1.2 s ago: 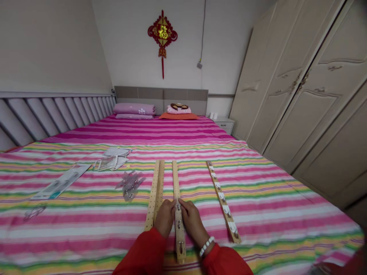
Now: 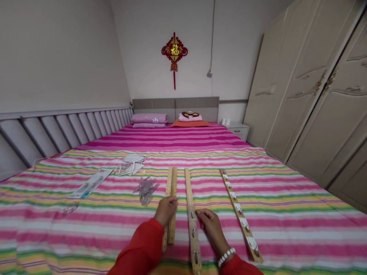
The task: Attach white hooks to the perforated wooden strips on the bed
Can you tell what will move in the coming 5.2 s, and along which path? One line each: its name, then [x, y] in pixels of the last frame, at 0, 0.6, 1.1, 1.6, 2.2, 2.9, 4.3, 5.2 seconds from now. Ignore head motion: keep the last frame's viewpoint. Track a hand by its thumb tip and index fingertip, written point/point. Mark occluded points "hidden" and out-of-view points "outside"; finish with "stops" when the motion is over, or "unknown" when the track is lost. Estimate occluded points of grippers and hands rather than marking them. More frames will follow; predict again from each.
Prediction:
clear adhesive hook: hidden hidden [157, 188] [185, 204] [194, 213] [193, 210] [190, 198] [190, 200]
left hand: [176, 203]/[179, 201] [159, 190]/[161, 187] [153, 190]/[154, 186] [179, 208]/[181, 201] [186, 214]/[190, 210] [192, 212]/[194, 211] [188, 200]/[188, 199] [190, 201]/[191, 198]
right hand: [197, 210]/[197, 217] [198, 208]/[199, 216] [199, 208]/[199, 216] [201, 207]/[200, 208] [197, 210]/[196, 207] [197, 205]/[194, 205] [193, 199]/[189, 197] [192, 200]/[188, 194]

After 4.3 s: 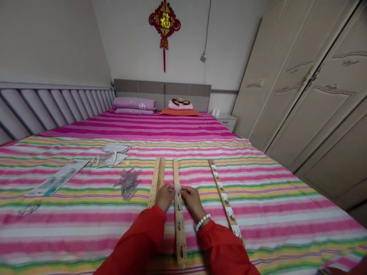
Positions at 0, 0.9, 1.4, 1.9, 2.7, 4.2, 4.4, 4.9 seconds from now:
clear adhesive hook: hidden hidden hidden hidden hidden [149, 190] [158, 193] [171, 198]
right hand: [180, 191]/[177, 189] [180, 192]/[175, 186] [179, 194]/[174, 186] [177, 196]/[175, 188] [185, 192]/[184, 187] [186, 191]/[185, 189] [186, 190]/[186, 188] [175, 193]/[174, 193]

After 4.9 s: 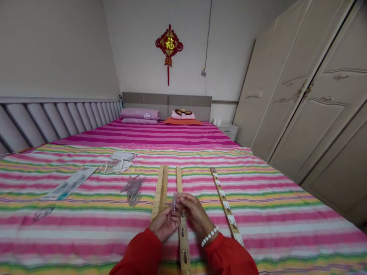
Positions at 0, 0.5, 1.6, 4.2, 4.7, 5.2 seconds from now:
perforated wooden strip with clear hooks: [182, 219] [182, 219] [182, 219] [182, 221] [184, 234] [183, 234]
clear adhesive hook: [182, 214] [182, 214] [182, 214] [184, 225] [185, 245] [184, 246]
clear adhesive hook: [182, 200] [182, 200] [182, 200] [182, 209] [184, 225] [183, 224]
clear adhesive hook: [175, 203] [180, 197] [181, 187] [181, 196] [183, 209] [182, 209]
left hand: [177, 204]/[177, 202] [179, 192]/[178, 195] [178, 186]/[178, 187] [184, 198]/[184, 196] [184, 208]/[184, 210] [137, 199]/[131, 199]
right hand: [179, 198]/[178, 198] [183, 190]/[184, 193] [183, 187]/[182, 184] [182, 197]/[181, 198] [181, 209]/[179, 209] [184, 209]/[183, 206]

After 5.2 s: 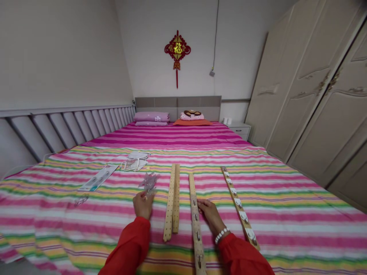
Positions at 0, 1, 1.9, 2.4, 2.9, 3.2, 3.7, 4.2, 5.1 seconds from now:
clear adhesive hook: [149, 194] [179, 201] [196, 192] [194, 186] [193, 188] stops
left hand: [153, 193]/[148, 193] [171, 205]/[175, 206] [194, 190]/[192, 188] [192, 185]/[191, 185] unknown
right hand: [196, 203]/[195, 201] [201, 197]/[200, 200] [198, 190]/[200, 195] [195, 185]/[197, 186] [195, 188]/[195, 188] [195, 189]/[195, 188] [192, 189]/[191, 185] [191, 191]/[189, 187] [196, 190]/[196, 186]

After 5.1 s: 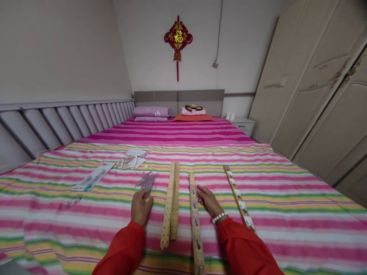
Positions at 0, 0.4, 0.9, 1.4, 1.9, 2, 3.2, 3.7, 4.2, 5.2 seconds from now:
clear adhesive hook: [147, 193] [144, 196] [147, 195] [171, 195] [187, 199] [188, 199] [192, 177] stops
left hand: [152, 197]/[150, 191] [145, 198]/[147, 196] [145, 198]/[142, 196] [164, 201]/[165, 201] [179, 205]/[183, 207] [181, 205]/[186, 206] [192, 176]/[190, 178] [190, 179]/[190, 179] [189, 182]/[190, 180] [189, 183]/[188, 182]
right hand: [196, 191]/[196, 186] [196, 192]/[196, 187] [196, 191]/[197, 187] [200, 185]/[201, 190] [192, 192]/[191, 198] [192, 195]/[190, 195] [195, 174]/[196, 175] [193, 175]/[195, 178] [194, 179]/[194, 178] [193, 182]/[188, 179]

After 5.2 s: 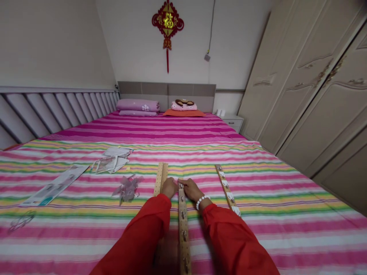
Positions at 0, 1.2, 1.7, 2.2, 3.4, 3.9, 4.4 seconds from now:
left hand: [178, 187]/[176, 186] [183, 189]/[178, 186] [182, 179]/[179, 178] [177, 191]/[170, 194] [131, 218]/[133, 214] stops
right hand: [182, 185]/[177, 182] [185, 185]/[179, 187] [183, 185]/[179, 187] [188, 185]/[187, 182] unknown

